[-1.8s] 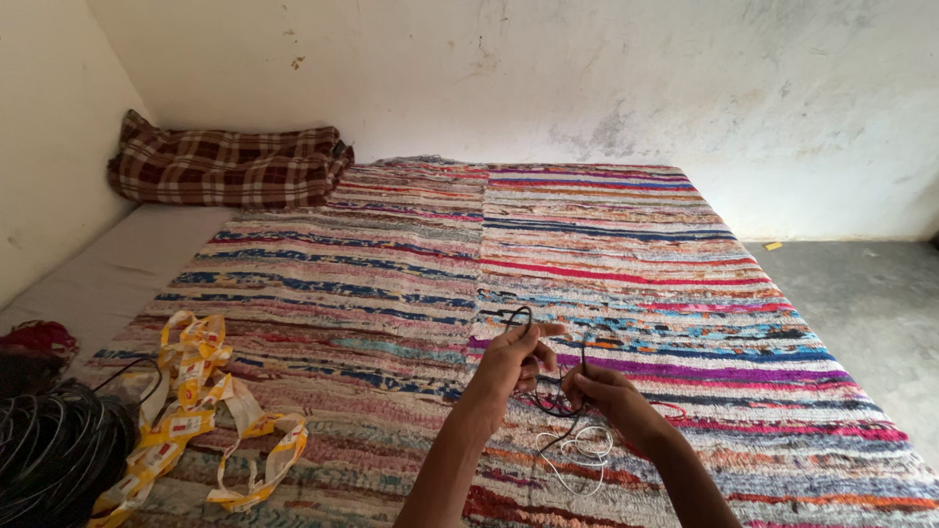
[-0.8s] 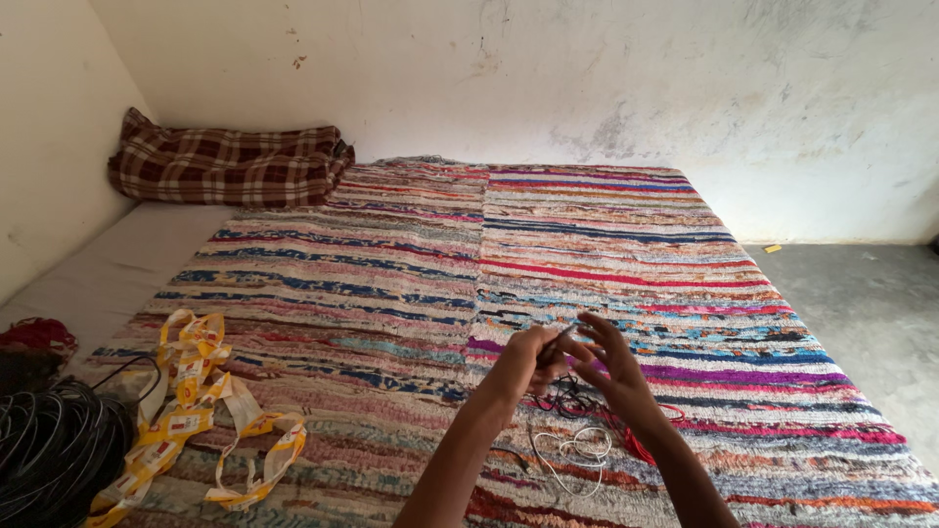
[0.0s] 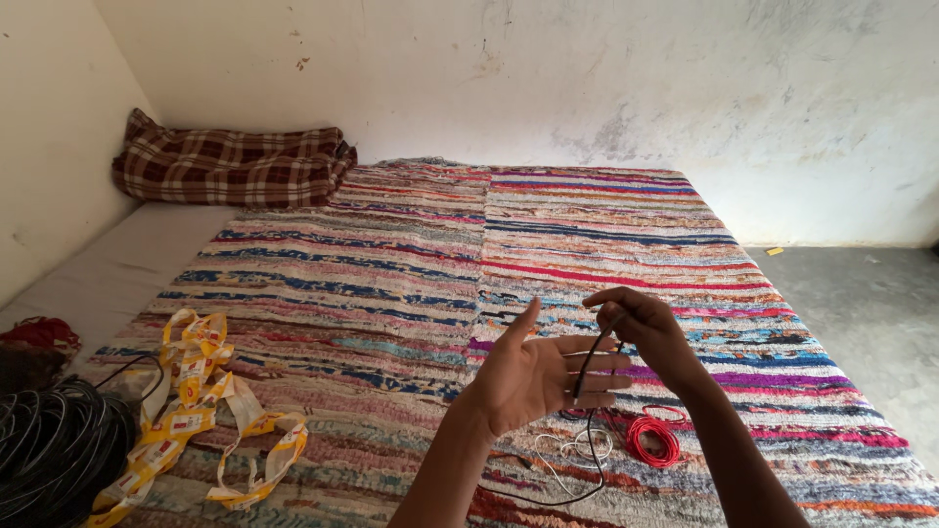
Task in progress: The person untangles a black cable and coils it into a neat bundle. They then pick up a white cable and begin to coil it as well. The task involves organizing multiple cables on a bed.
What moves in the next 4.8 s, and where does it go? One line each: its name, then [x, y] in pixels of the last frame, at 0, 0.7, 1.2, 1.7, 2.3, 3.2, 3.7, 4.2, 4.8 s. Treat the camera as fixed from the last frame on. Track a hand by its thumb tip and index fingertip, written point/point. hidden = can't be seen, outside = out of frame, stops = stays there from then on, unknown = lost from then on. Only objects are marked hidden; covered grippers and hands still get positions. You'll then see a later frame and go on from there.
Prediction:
black cable: [582, 374] [601, 373] [589, 358] [547, 328] [531, 327] [580, 349] [583, 329] [541, 308] [503, 296]
left hand: [532, 297]/[616, 344] [581, 311]/[645, 356] [602, 359]/[633, 344] [563, 303]/[579, 275] [532, 288]/[541, 265] [581, 329]/[587, 371] [590, 331]/[616, 343] [542, 284]/[569, 268] [509, 274]/[529, 265]
right hand: [608, 308]/[589, 306] [591, 296]/[571, 293] [580, 302]/[566, 301] [537, 367]/[537, 376] [559, 369]/[557, 361] [605, 324]/[602, 312] [609, 313]/[598, 307] [551, 370]/[535, 387] [557, 390]/[562, 388]

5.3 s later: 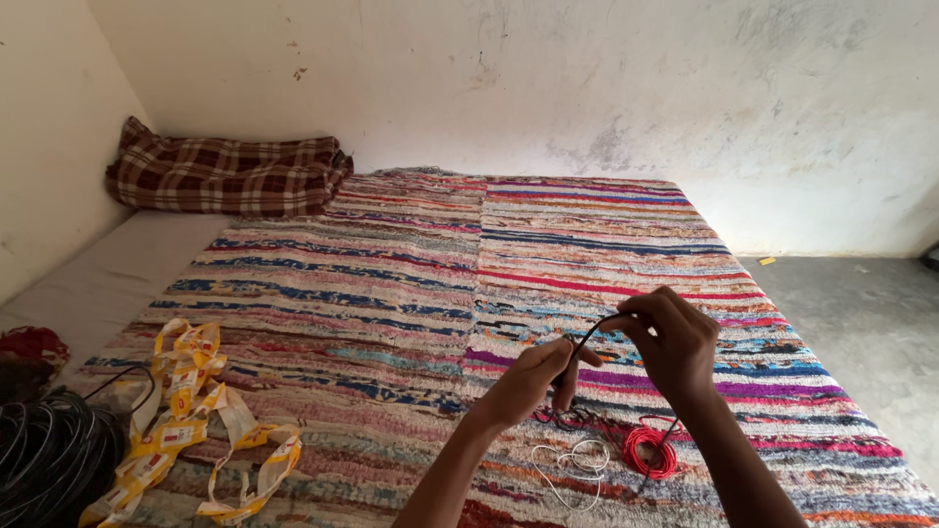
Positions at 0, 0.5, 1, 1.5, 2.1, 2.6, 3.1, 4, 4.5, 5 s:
black cable: [575, 352] [569, 344] [537, 315] [515, 303] [572, 356] [584, 354] [576, 346] [539, 326] [547, 334] [542, 335]
left hand: [566, 342]/[596, 366] [572, 338]/[606, 345] [546, 304]/[570, 292] [523, 291]/[540, 280] [565, 331]/[602, 341] [599, 365]/[619, 370] [597, 356]/[614, 347] [559, 330]/[568, 333] [559, 334]/[567, 354] [555, 335]/[557, 359]
right hand: [610, 312]/[624, 309] [595, 322]/[586, 320] [543, 381]/[528, 386] [546, 408]/[546, 400] [600, 340]/[612, 338] [602, 333]/[596, 325] [581, 350]/[569, 361] [555, 373]/[563, 363] [569, 356]/[572, 343] [565, 350]/[572, 341]

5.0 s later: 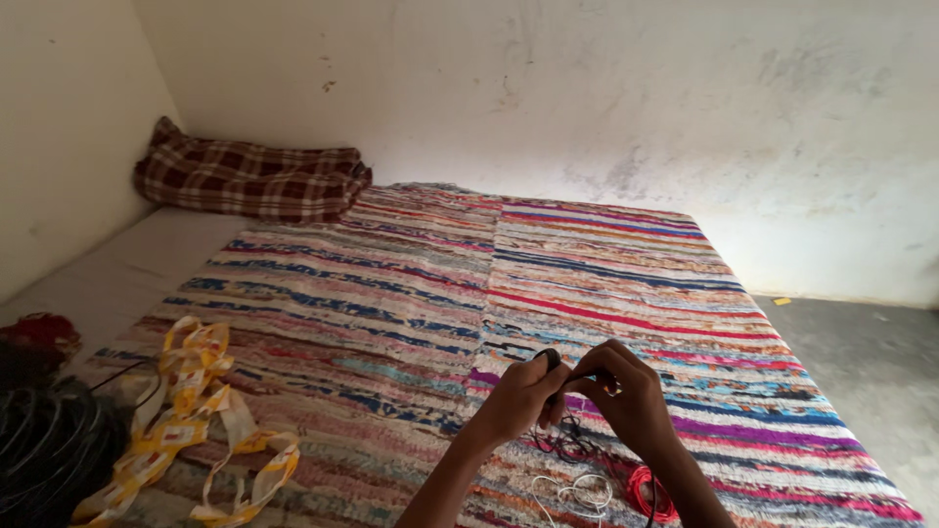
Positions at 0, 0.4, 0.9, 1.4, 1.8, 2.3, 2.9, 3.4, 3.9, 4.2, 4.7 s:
black cable: [550, 365] [549, 371] [538, 372] [519, 330] [519, 339] [543, 358] [568, 379] [575, 380] [569, 373] [570, 375] [583, 381]
left hand: [563, 366]/[564, 391] [563, 372]/[565, 400] [548, 356]/[556, 386] [532, 325]/[549, 318] [542, 348]/[551, 334] [554, 358]/[568, 375] [578, 376]/[585, 403] [567, 361]/[588, 397] [573, 362]/[595, 375] [582, 370]/[600, 378] [596, 388]/[614, 390]
right hand: [572, 382]/[581, 373] [568, 369]/[564, 361] [562, 350]/[543, 354] [528, 396]/[516, 401] [530, 407]/[531, 399] [569, 378]/[569, 366] [593, 373]/[590, 362] [606, 362]/[591, 355] [594, 391]/[585, 358] [594, 405]/[588, 373] [582, 428]/[587, 398]

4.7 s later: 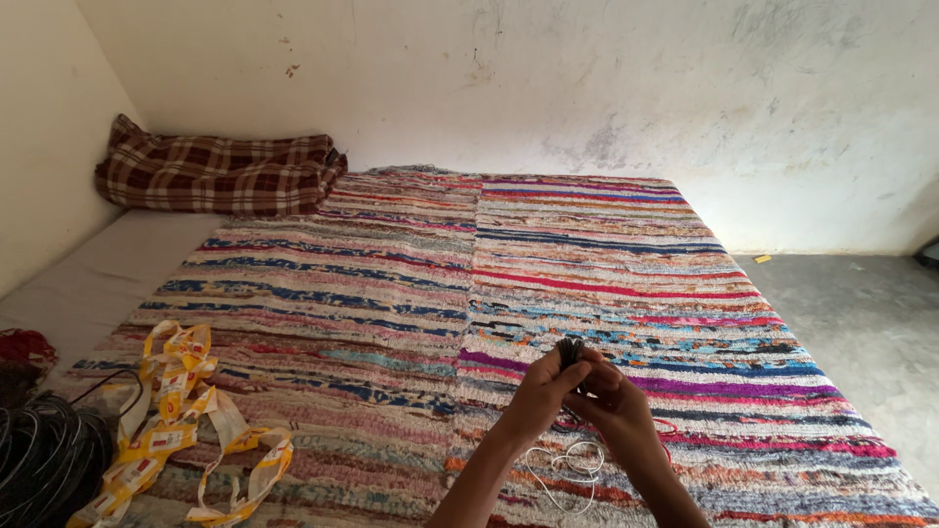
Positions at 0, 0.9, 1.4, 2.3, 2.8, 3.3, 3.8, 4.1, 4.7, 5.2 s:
black cable: [571, 356] [589, 375] [585, 375] [591, 389] [584, 387] [580, 388] [576, 389] [578, 394] [573, 390] [568, 384]
left hand: [583, 362]/[601, 363] [601, 388]/[615, 403] [597, 389]/[583, 408] [581, 373]/[602, 396] [565, 362]/[574, 397] [569, 368]/[569, 402] [562, 364]/[572, 395] [569, 367]/[571, 402] [579, 374]/[582, 395] [587, 389]/[568, 395]
right hand: [572, 402]/[576, 373] [575, 416]/[576, 356] [579, 411]/[585, 357] [570, 419]/[577, 350] [591, 393]/[577, 358] [590, 390]/[579, 366] [579, 390]/[575, 361] [593, 392]/[581, 370] [595, 382]/[588, 369] [594, 386]/[589, 379]

